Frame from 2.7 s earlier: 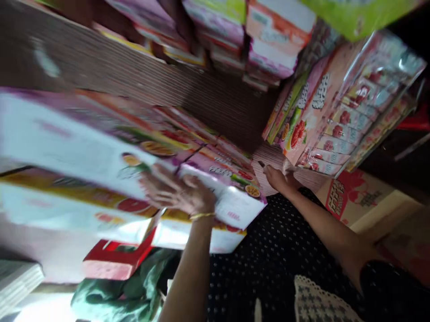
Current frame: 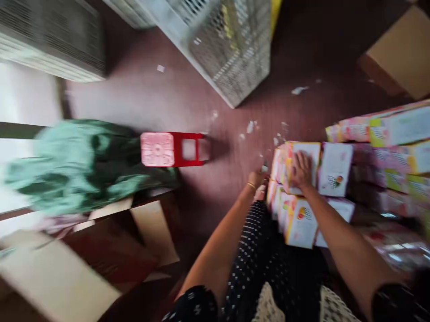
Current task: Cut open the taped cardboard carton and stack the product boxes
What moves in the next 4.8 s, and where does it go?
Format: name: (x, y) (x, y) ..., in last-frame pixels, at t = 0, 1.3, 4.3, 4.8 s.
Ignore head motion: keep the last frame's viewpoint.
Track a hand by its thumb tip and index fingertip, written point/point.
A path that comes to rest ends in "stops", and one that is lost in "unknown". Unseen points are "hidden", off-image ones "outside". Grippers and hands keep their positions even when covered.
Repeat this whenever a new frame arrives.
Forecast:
small utility knife: (264, 170) hidden (276, 167) (248, 189)

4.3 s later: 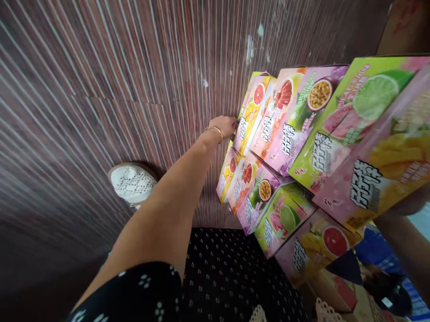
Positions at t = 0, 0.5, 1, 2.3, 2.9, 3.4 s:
small utility knife: (236, 123) (176, 183) (228, 270) (239, 215) (238, 170) (221, 167)
left hand: (235, 126)/(235, 127) (175, 188)/(175, 191) (228, 273)/(219, 282) (241, 220)/(236, 223) (236, 181)/(231, 182) (222, 174)/(218, 175)

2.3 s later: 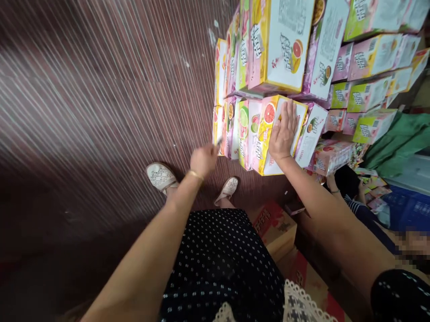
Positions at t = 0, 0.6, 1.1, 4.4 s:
small utility knife: (218, 146) (215, 118) (205, 124) (284, 297)
left hand: (219, 147)/(219, 156) (214, 126)/(215, 133) (206, 128)/(206, 134) (290, 301)/(266, 284)
right hand: (279, 124)/(282, 103) (280, 125)/(285, 102) (281, 129)/(286, 104) (300, 284)/(292, 290)

